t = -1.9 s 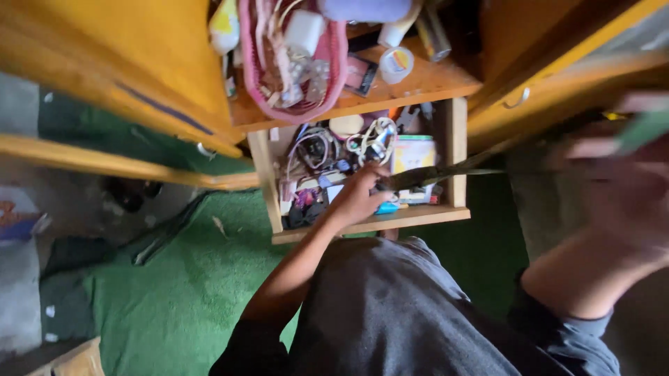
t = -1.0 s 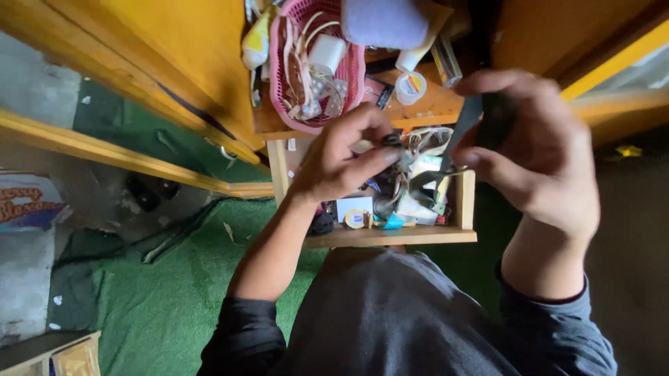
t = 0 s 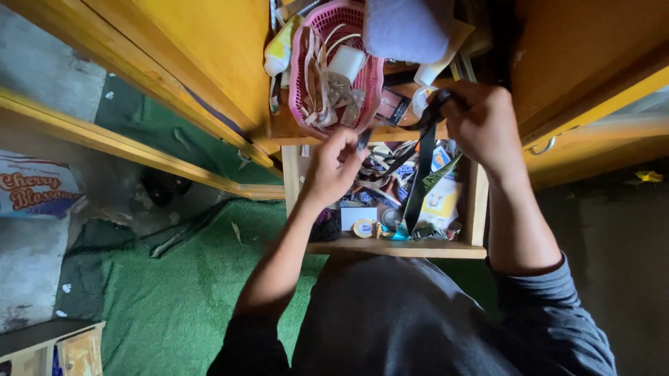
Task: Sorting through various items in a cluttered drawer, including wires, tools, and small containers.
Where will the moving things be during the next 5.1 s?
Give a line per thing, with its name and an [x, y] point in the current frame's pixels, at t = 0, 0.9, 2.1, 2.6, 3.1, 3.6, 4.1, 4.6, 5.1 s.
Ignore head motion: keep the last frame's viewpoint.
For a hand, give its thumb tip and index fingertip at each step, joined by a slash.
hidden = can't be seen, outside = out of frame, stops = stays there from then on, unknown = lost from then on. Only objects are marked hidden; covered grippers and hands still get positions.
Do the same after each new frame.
bunch of dark lanyards: [426, 136] [454, 209] [442, 194] [388, 217] [368, 238] [401, 221] [458, 190] [504, 176] [447, 195]
blue lettered lanyard: [392, 193] [392, 193] [392, 193] [392, 193] [392, 193] [392, 193] [376, 199] [361, 204] hidden
left hand: [366, 150]/[362, 149] [404, 168]/[395, 181] [401, 207]/[404, 195] [391, 204]/[393, 184] [371, 215]/[361, 212] [369, 213]/[372, 203] [384, 183]/[394, 176] [381, 175]/[379, 169] [373, 172]/[368, 163]
right hand: [444, 100]/[433, 101] [473, 200]/[459, 218] [470, 183]/[461, 198] [381, 273]/[387, 272] [356, 273]/[352, 279] [408, 230]/[406, 236] [491, 186]/[499, 184] [545, 159]/[558, 154] [472, 182]/[471, 162]

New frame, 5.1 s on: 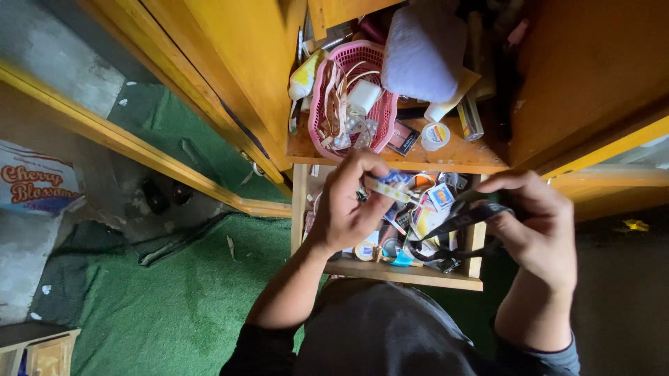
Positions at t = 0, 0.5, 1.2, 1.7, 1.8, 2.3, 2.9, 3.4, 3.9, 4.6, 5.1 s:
bunch of dark lanyards: [460, 219] [431, 218] [509, 181] [538, 163] [535, 172] [509, 188] [515, 178] [512, 186] [446, 195] [468, 134] [393, 123]
blue lettered lanyard: [392, 190] [414, 199] [484, 134] [523, 125] [506, 140] [462, 159] [486, 154] [365, 167] [422, 169] [477, 118] [377, 90]
left hand: [398, 191]/[392, 183] [408, 188]/[423, 185] [349, 209]/[369, 200] [393, 221]/[391, 222] [390, 210]/[394, 196] [396, 215]/[400, 193] [418, 208]/[427, 209] [385, 156]/[366, 156] [420, 177]/[438, 130] [468, 159]/[481, 107] [415, 105]/[426, 104]
right hand: [484, 209]/[483, 191] [418, 211]/[419, 203] [552, 124]/[548, 100] [636, 89]/[633, 75] [618, 95]/[623, 81] [511, 147]/[526, 151] [526, 129]/[538, 133] [532, 138]/[567, 108] [458, 181]/[446, 171] [473, 144]/[484, 117] [378, 198]/[389, 198]

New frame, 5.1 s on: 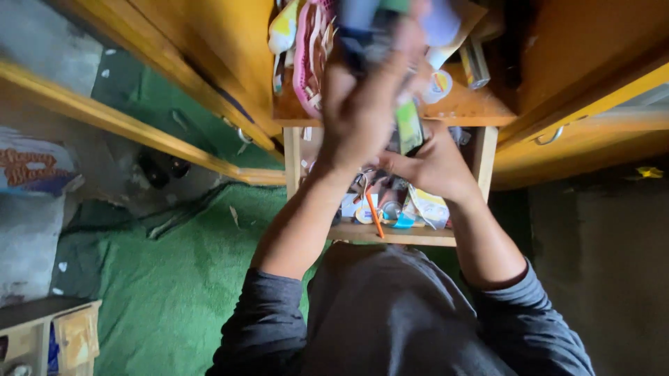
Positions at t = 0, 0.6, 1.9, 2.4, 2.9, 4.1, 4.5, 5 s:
bunch of dark lanyards: [382, 68] [440, 125] [442, 143] [457, 106] [379, 87] [372, 161] [408, 122] [461, 82]
blue lettered lanyard: [361, 26] [484, 78] hidden [482, 72] hidden hidden hidden hidden
pale pink fabric strap: [317, 57] [317, 57] [317, 57] [317, 57] [317, 57] [317, 57] [317, 57] [321, 36]
left hand: [404, 38]/[419, 36] [350, 157]/[350, 142] [385, 116]/[402, 125] [454, 164]/[431, 57] [384, 82]/[386, 92] [403, 166]/[396, 176] [438, 152]/[424, 126] [336, 87]/[317, 44]
right hand: [371, 159]/[384, 158] [497, 107]/[467, 97] [440, 138]/[444, 123] [412, 110]/[445, 90] [398, 189]/[378, 145] [397, 192]/[410, 134] [374, 176]/[376, 155] [439, 130]/[436, 140]

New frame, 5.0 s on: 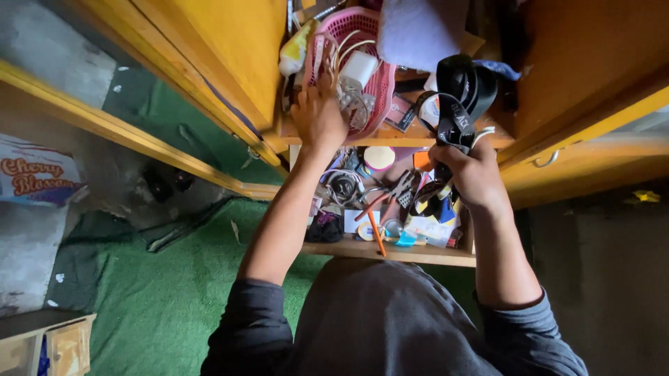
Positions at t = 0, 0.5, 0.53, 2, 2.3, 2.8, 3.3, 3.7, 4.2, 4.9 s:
bunch of dark lanyards: [458, 110] [467, 116] [469, 115] [473, 98] [464, 104] [416, 115] [416, 183] [424, 172] [447, 161] [399, 139]
pale pink fabric strap: [328, 65] [327, 58] [329, 56] [432, 84] [421, 102] hidden hidden hidden [422, 190] [378, 161]
left hand: [341, 110]/[324, 71] [331, 100]/[334, 100] [330, 98]/[334, 101] [402, 106]/[418, 84] [407, 152]/[414, 138] [402, 189]/[448, 148] [396, 183]/[420, 159] [400, 179]/[401, 162] [448, 213]/[443, 141] [405, 151]/[394, 139]
right hand: [438, 153]/[436, 162] [443, 159]/[444, 162] [442, 160]/[445, 162] [453, 103]/[425, 91] [420, 116]/[421, 122] [398, 166]/[410, 156] [405, 204]/[419, 199] [422, 205]/[421, 176] [437, 171]/[437, 150] [427, 158]/[415, 143]

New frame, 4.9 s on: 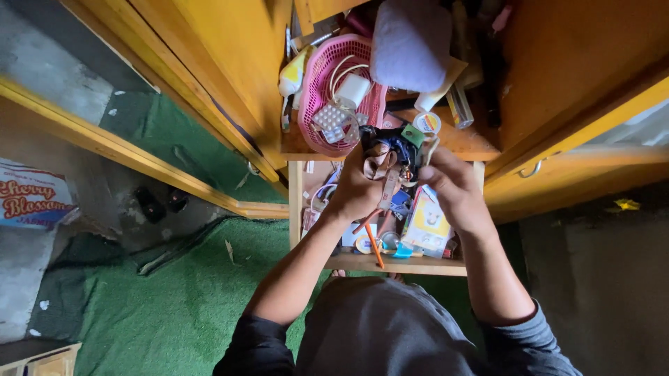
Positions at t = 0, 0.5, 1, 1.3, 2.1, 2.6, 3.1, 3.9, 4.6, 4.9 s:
bunch of dark lanyards: [395, 151] [395, 147] [433, 152] [475, 144] [427, 194] [412, 196] [361, 176] [314, 52] [329, 47] [362, 58]
pale pink fabric strap: [380, 167] [380, 160] [421, 183] [451, 173] hidden hidden hidden [311, 59] [324, 55] [328, 59]
left hand: [402, 162]/[391, 151] [416, 166]/[397, 146] [419, 189]/[419, 138] [432, 202]/[437, 144] [315, 221]/[313, 204] [392, 227]/[376, 195] [381, 180]/[376, 182] [330, 61]/[319, 66] [339, 59]/[322, 52] [347, 66]/[356, 37]
right hand: [422, 169]/[410, 155] [410, 186]/[405, 128] [398, 162]/[407, 160] [455, 134]/[461, 138] [410, 202]/[419, 191] [400, 205]/[405, 209] [361, 224]/[380, 166] [398, 194]/[402, 166] [325, 104]/[331, 78] [340, 113]/[341, 92]

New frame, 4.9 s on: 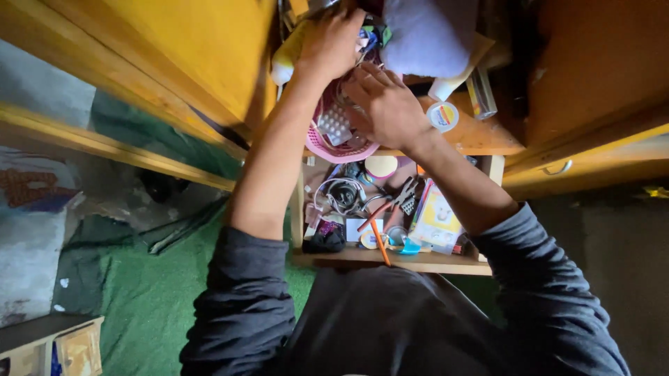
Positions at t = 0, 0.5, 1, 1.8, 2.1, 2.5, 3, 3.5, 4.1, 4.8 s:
bunch of dark lanyards: [368, 40] [371, 45] [345, 33] [325, 81] stops
pale pink fabric strap: [328, 45] [337, 52] [345, 58] [332, 68] stops
thin pinkish-white cable: [334, 192] [334, 192] [334, 192] [334, 192] [347, 193] [360, 203] [380, 186] [405, 198] [416, 230] [420, 218]
left hand: [351, 50]/[360, 14] [350, 53]/[349, 29] [323, 53]/[334, 47] [343, 190]/[348, 194] [323, 189]/[322, 183] [346, 188]/[349, 194] [341, 190]/[344, 188] [391, 181]/[391, 178] [411, 236]/[425, 226] [404, 224]/[393, 240]
right hand: [343, 114]/[343, 88] [364, 111]/[361, 95] [377, 47]/[365, 43] [391, 168]/[386, 163] [380, 214]/[371, 206] [369, 212]/[366, 188] [416, 195]/[408, 201] [388, 216]/[385, 237] [414, 224]/[415, 249] [438, 211]/[440, 232]

